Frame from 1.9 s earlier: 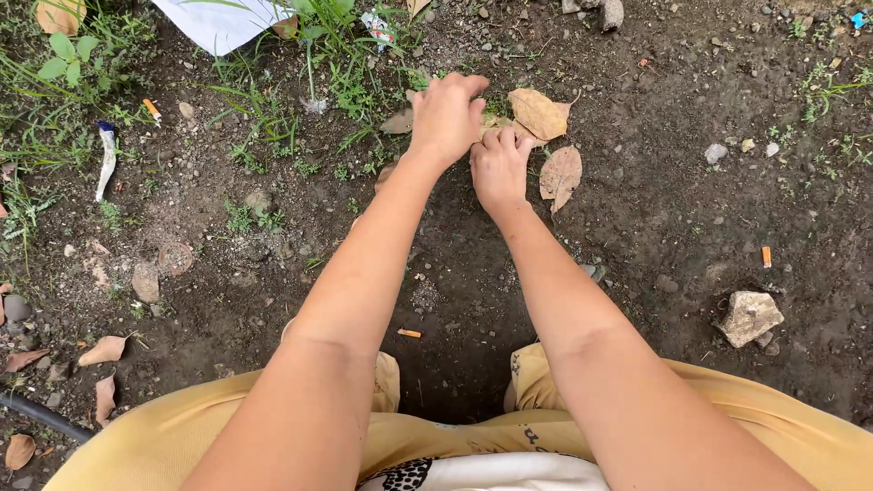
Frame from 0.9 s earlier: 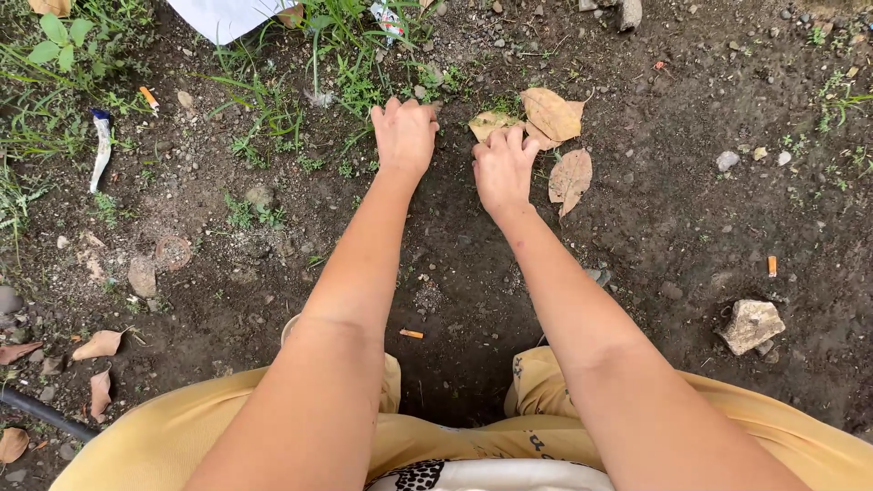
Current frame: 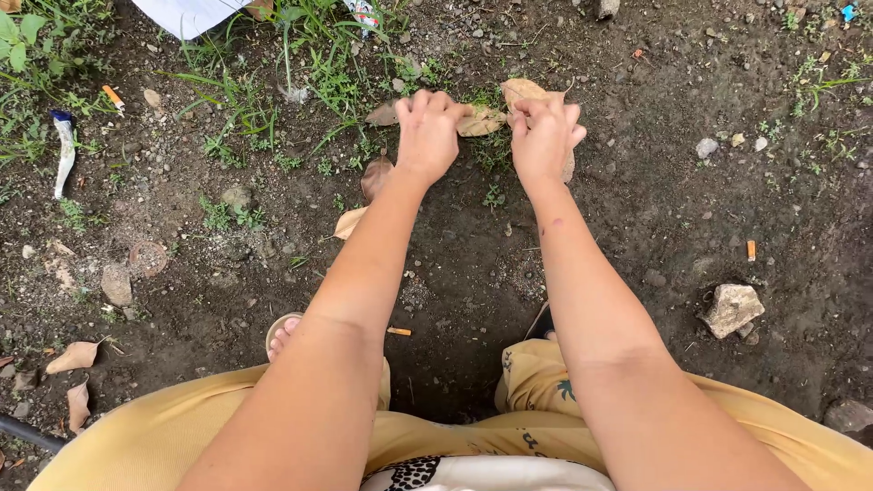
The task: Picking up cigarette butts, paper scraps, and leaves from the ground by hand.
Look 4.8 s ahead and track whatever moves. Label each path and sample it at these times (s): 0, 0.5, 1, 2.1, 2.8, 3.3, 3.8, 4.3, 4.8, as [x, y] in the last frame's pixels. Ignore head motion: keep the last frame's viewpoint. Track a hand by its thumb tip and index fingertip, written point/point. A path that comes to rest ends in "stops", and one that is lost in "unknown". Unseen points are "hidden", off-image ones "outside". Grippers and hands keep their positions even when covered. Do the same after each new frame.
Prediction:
left hand: [452, 127]/[462, 117] [433, 131]/[430, 128] [451, 123]/[443, 121] [471, 141]/[483, 132] [413, 159]/[402, 136] [417, 148]/[397, 128] [424, 131]/[422, 130] [413, 100]/[413, 77] [407, 79]/[402, 76]
right hand: [515, 118]/[518, 110] [472, 205]/[493, 191] [489, 212]/[493, 210] [492, 203]/[493, 198] [478, 221]/[486, 220] [493, 134]/[500, 132] [489, 131]/[489, 122] [497, 120]/[497, 114] [466, 121]/[467, 115]

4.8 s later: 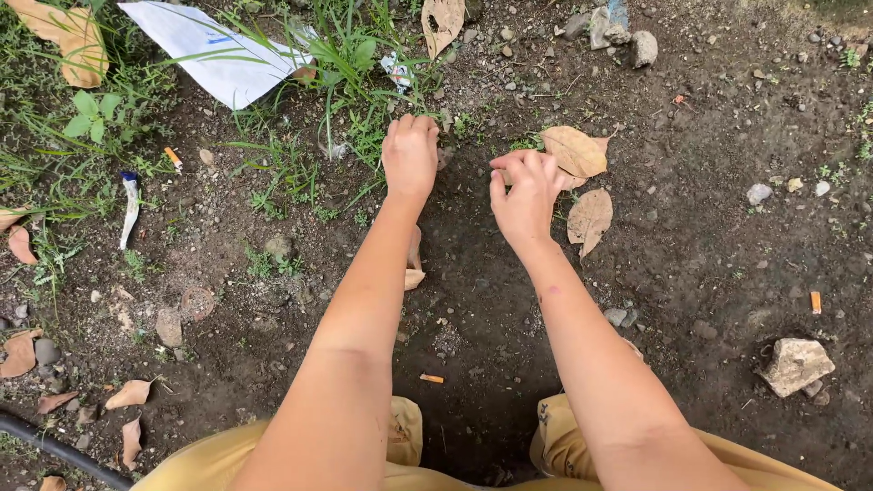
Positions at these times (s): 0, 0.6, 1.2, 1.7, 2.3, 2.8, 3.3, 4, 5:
left hand: [435, 133]/[430, 130] [439, 134]/[436, 131] [477, 129]/[476, 100] [483, 144]/[483, 142] [478, 121]/[475, 118] [502, 117]/[496, 105] [550, 146]/[549, 132] [509, 102]/[511, 82] [400, 197]/[394, 179]
right hand: [494, 175]/[494, 169] [512, 176]/[514, 170] [552, 164]/[558, 153] [547, 164]/[549, 156] [551, 165]/[553, 154] [546, 162]/[549, 151] [565, 155]/[565, 144] [560, 160]/[561, 149] [455, 180]/[454, 172]

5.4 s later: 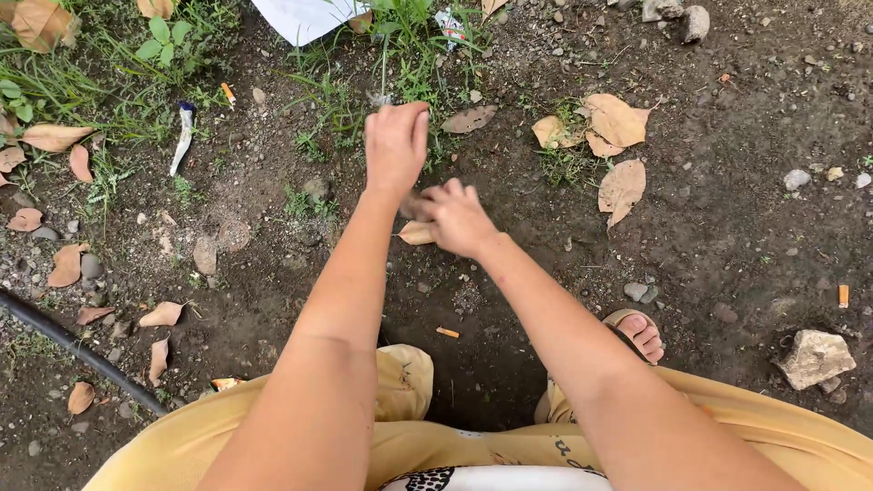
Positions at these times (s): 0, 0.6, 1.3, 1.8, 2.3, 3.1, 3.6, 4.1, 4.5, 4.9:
reddish-brown dry leaf: [415, 207] [409, 259] stops
left hand: [423, 117]/[418, 110] [439, 162]/[443, 157] [555, 132]/[553, 112] [421, 175]/[415, 164] [387, 156]/[382, 154] [389, 160]/[388, 157] [423, 167]/[418, 168] [434, 154]/[428, 151] [576, 145]/[575, 133] [414, 166]/[408, 159]
right hand: [430, 223]/[412, 200] [488, 186]/[480, 188] [613, 148]/[607, 140] [434, 177]/[430, 161] [430, 151]/[429, 151] [444, 170]/[445, 171] [453, 180]/[455, 180] [499, 151]/[503, 153] [606, 135]/[606, 131] [512, 147]/[505, 144]

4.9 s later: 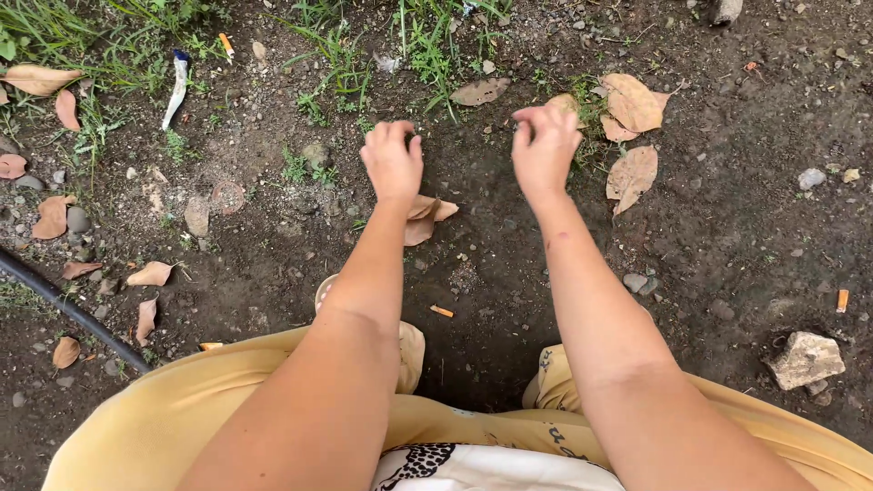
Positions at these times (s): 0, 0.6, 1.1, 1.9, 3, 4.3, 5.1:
tuft of green grass: hidden hidden hidden [437, 106] [437, 106] [448, 91] [458, 96]
left hand: [422, 138]/[416, 130] [360, 127]/[354, 128] [366, 128]/[360, 130] [400, 188]/[396, 181] [582, 129]/[576, 124] [447, 101]/[439, 106] [453, 98]/[443, 105]
right hand: [525, 123]/[518, 120] [418, 179]/[415, 169] [407, 175]/[401, 165] [420, 195]/[418, 188] [625, 106]/[628, 103] [522, 145]/[519, 140] [529, 149]/[526, 144]

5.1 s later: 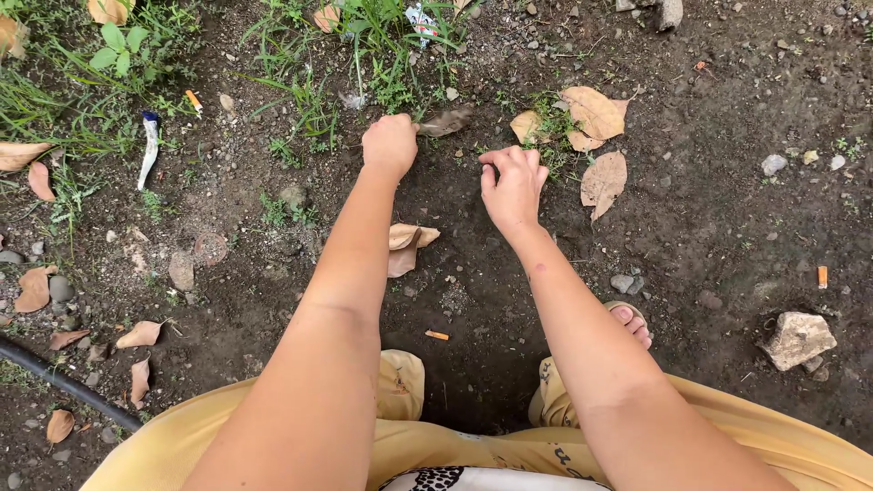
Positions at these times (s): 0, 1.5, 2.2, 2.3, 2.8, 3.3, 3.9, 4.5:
tuft of green grass: [413, 124] [539, 116] stops
left hand: [410, 126]/[402, 133] [420, 151]/[418, 133] [430, 145]/[425, 139] [432, 139]/[426, 135] [534, 138]/[531, 119] [401, 145]/[389, 128] [396, 135]/[390, 136] [400, 132]/[395, 131]
right hand: [486, 168]/[483, 163] [493, 153]/[490, 144] [489, 165]/[487, 158] [496, 164]/[492, 156] [549, 133]/[548, 119] [459, 167]/[453, 158] [468, 167]/[465, 159] [485, 176]/[482, 170]

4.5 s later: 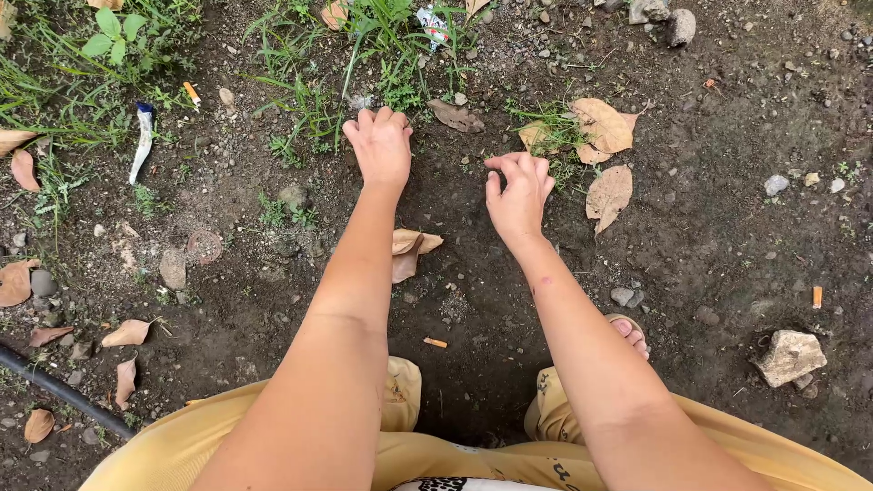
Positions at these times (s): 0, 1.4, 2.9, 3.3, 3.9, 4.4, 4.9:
gray-brown dry leaf: [456, 116] [456, 116] [488, 119] [561, 130] stops
left hand: [406, 130]/[401, 128] [425, 139]/[420, 139] [460, 130]/[464, 116] [472, 113]/[466, 94] [460, 108]/[452, 105] [460, 99]/[457, 96] [551, 131]/[546, 123]
right hand: [491, 176]/[489, 170] [493, 167]/[491, 159] [538, 155]/[537, 145] [543, 152]/[544, 140] [524, 162]/[524, 149] [537, 166]/[538, 152] [565, 153]/[567, 139]

